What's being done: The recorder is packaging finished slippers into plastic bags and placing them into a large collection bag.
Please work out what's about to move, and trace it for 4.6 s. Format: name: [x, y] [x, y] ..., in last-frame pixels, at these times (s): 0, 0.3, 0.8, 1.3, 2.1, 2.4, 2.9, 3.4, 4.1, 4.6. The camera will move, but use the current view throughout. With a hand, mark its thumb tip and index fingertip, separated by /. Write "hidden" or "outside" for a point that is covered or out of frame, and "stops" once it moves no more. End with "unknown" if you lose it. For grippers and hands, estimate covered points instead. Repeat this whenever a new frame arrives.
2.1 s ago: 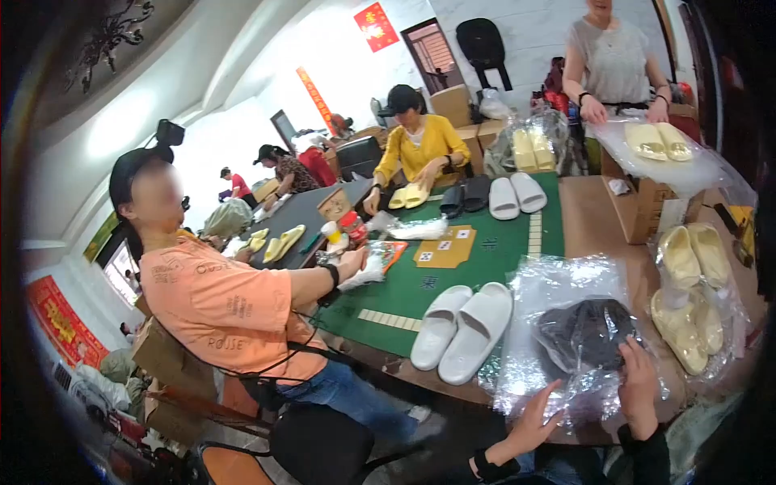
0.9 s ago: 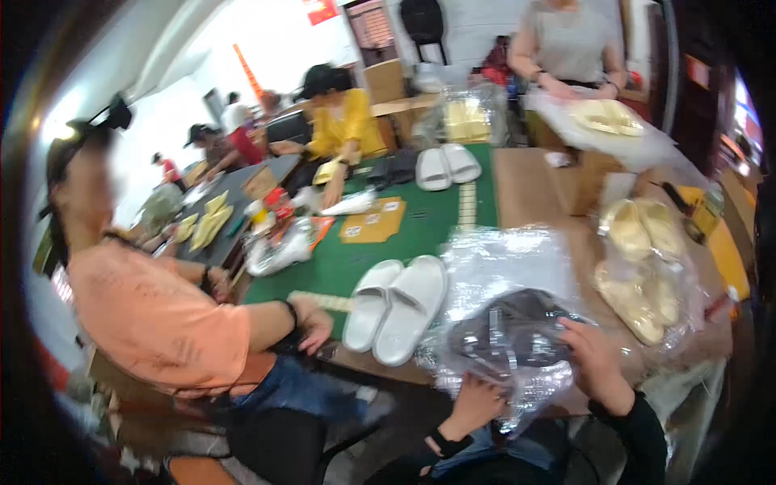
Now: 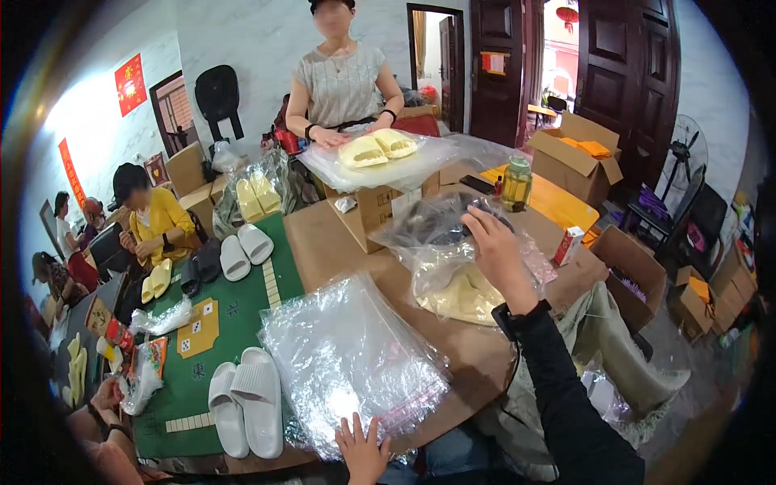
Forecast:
pair of white slippers: [246, 403] [246, 403] [246, 403] [246, 403] [246, 403] [247, 400] [254, 400] [259, 393] [348, 374] [349, 372]
left hand: [388, 441]/[376, 420] [389, 440]/[376, 419] [389, 440]/[377, 421] [391, 438]/[378, 418] [333, 437]/[320, 422] [268, 421]/[252, 405] [258, 399]/[252, 393] [280, 411]/[271, 408] [375, 429]/[355, 412] outside
right hand: [475, 237]/[466, 219] [468, 226]/[460, 206] [466, 224]/[463, 208] [465, 240]/[455, 201] [406, 433]/[385, 410] [398, 430]/[373, 411] [399, 437]/[377, 420] [397, 437]/[380, 418] [404, 436]/[385, 414] [409, 433]/[389, 413]

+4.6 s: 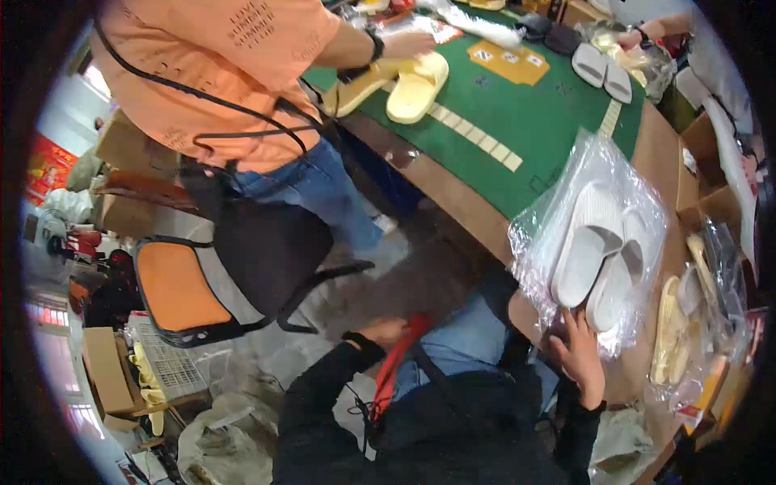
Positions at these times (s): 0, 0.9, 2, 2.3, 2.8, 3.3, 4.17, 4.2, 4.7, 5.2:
pair of white slippers: [599, 256] [599, 256] [599, 256] [599, 256] [599, 256] [597, 248] [590, 280] [584, 291] [555, 353] [576, 345]
left hand: [406, 331]/[405, 330] [409, 339]/[412, 351] [443, 201]/[444, 159] [505, 271]/[519, 242] [532, 291]/[542, 252] [511, 264]/[520, 246] [525, 300]/[538, 287] [524, 302]/[540, 292] [552, 279]/[573, 259] [566, 276]/[590, 270]
right hand: [554, 340]/[567, 310] [555, 346]/[571, 313] [592, 331]/[602, 306] [583, 338]/[591, 317] [580, 335]/[588, 315] [583, 321]/[594, 297] [580, 334]/[592, 307] [576, 356]/[583, 324] [560, 420]/[563, 379] [573, 397]/[580, 368]

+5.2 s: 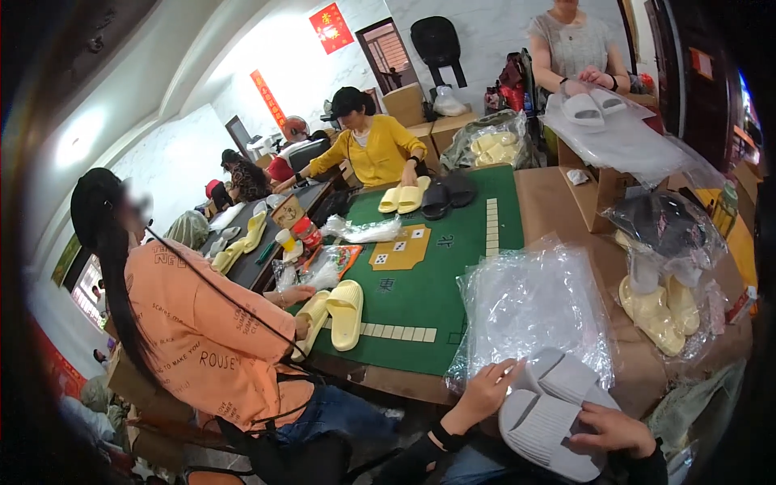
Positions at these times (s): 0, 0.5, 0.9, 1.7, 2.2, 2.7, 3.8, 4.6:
pair of white slippers: [555, 412] [568, 380] [567, 336] [559, 313] [563, 318] [551, 337] [535, 330] [528, 328]
clear plastic bag: [533, 315] [529, 324] [530, 326] [515, 328] [524, 329] [537, 335] [537, 326] [535, 329]
left hand: [505, 381]/[520, 363] [535, 397]/[553, 373] [556, 415]/[575, 395] [521, 403]/[523, 385] [525, 403]/[518, 375] [522, 401]/[494, 367] [493, 400]/[485, 378] [511, 403]/[490, 378]
right hand: [574, 447]/[570, 424] [577, 413]/[583, 388] [576, 384]/[585, 361] [569, 335]/[578, 310] [574, 333]/[582, 309] [538, 362]/[555, 337] [535, 370]/[544, 332] [524, 413]/[516, 375]

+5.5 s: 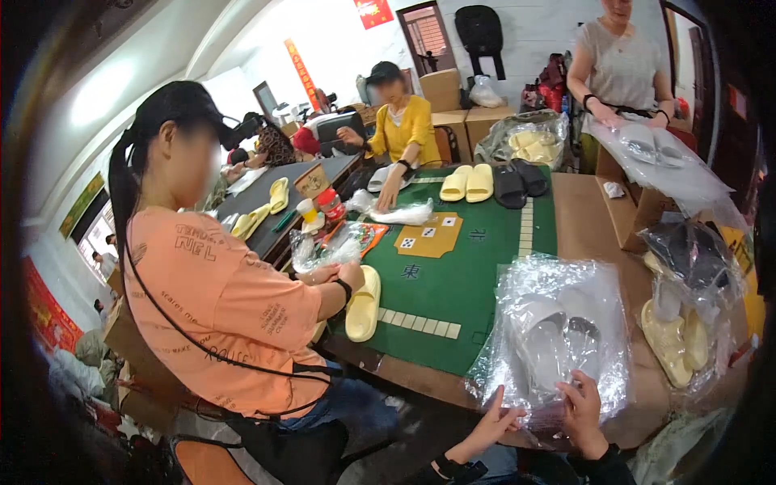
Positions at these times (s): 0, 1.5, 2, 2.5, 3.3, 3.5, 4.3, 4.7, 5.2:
pair of white slippers: [557, 343] [561, 349] [568, 348] [569, 338] [570, 340] [566, 353] [572, 354] [577, 350] [569, 345]
clear plastic bag: [559, 342] [557, 342] [562, 340] [562, 339] [567, 341] [563, 346] [573, 351] stops
left hand: [517, 410]/[499, 389] [517, 427]/[516, 410] [526, 428]/[536, 400] [527, 428]/[539, 399] [523, 430]/[530, 408] [520, 431]/[527, 408] [514, 382]/[481, 349] [518, 369]/[486, 348] [529, 371]/[518, 355]
right hand: [564, 400]/[561, 386] [571, 406]/[572, 392] [591, 388]/[591, 380] [583, 398]/[583, 387] [569, 407]/[567, 395] [567, 407]/[568, 396] [593, 380]/[590, 368] [592, 388]/[586, 380] [580, 390]/[577, 377]

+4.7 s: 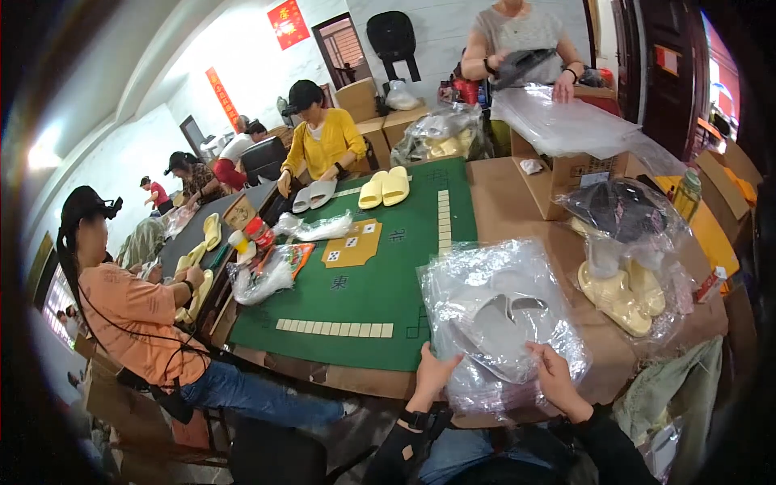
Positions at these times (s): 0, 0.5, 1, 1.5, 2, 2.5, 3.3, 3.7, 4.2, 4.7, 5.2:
pair of white slippers: [509, 325] [499, 322] [496, 322] [498, 330] [491, 331] [488, 333] [524, 281] [534, 259] stops
clear plastic bag: [507, 327] [509, 326] [507, 330] [488, 342] [486, 346] [480, 344] [524, 295] [534, 273] [535, 267] stops
pair of yellow slippers: [194, 295] [194, 295] [194, 295] [194, 295] [194, 295] [194, 295] [194, 295] [194, 295] [194, 295] [312, 329] [313, 332]
left hand: [458, 355]/[424, 342] [470, 354]/[456, 341] [454, 362]/[455, 351] [423, 368]/[424, 360] [427, 366]/[430, 360] [432, 366]/[431, 362] [433, 367]/[430, 363] [430, 367]/[428, 361] [420, 365]/[412, 359] [348, 346]/[326, 339] [332, 344]/[324, 341]
right hand: [536, 358]/[528, 351] [523, 362]/[517, 350] [522, 363]/[515, 352] [538, 361]/[536, 354] [520, 373]/[520, 370] [510, 381]/[512, 379] [548, 300]/[548, 303] [552, 297]/[557, 271] [482, 404]/[472, 384] [474, 411]/[463, 387] [475, 410]/[462, 388]

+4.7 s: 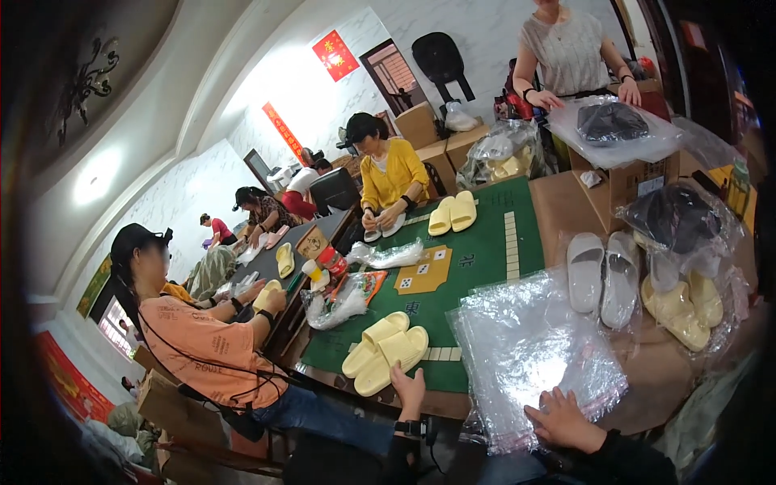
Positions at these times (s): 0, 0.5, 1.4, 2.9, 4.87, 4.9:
pair of yellow slippers: [386, 353] [386, 356] [369, 357] [588, 359] outside outside
clear plastic bag: [540, 358] [540, 358] [540, 358] [551, 350] [511, 370] [511, 370]
left hand: [420, 369]/[399, 362] [404, 367]/[396, 364] [372, 363]/[362, 360] [515, 383]/[518, 379] [530, 403]/[528, 401] [530, 402]/[528, 400]
right hand: [535, 433]/[527, 410] [536, 433]/[526, 410] [522, 436]/[503, 419] [547, 396]/[550, 382] [631, 449]/[614, 442] [631, 449]/[614, 442]

